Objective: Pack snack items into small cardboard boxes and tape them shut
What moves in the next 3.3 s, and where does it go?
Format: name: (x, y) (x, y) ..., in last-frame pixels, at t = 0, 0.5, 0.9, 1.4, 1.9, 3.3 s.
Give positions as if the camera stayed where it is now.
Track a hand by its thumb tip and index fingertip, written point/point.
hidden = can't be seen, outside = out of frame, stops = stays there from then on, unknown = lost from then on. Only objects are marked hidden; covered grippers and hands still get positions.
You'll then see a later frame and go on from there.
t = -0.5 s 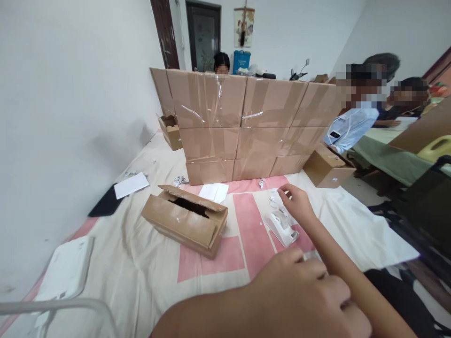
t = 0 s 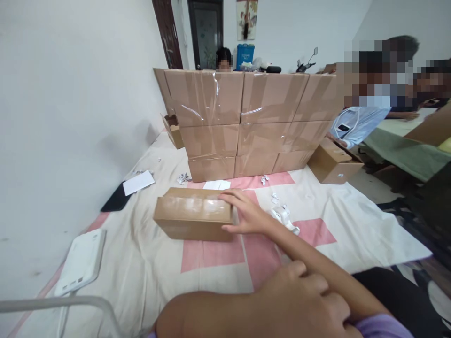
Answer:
small brown cardboard box: (194, 214) (243, 211) (239, 209) stops
left hand: (341, 326)/(325, 334) (258, 223)/(242, 221) (244, 212)/(234, 206) (243, 212)/(234, 204) (245, 210)/(235, 203) (250, 191)/(236, 198)
right hand: (223, 232)/(215, 200) (267, 228)/(258, 210) (265, 229)/(257, 209) (264, 229)/(256, 204) (260, 225)/(256, 205) (260, 227)/(255, 202)

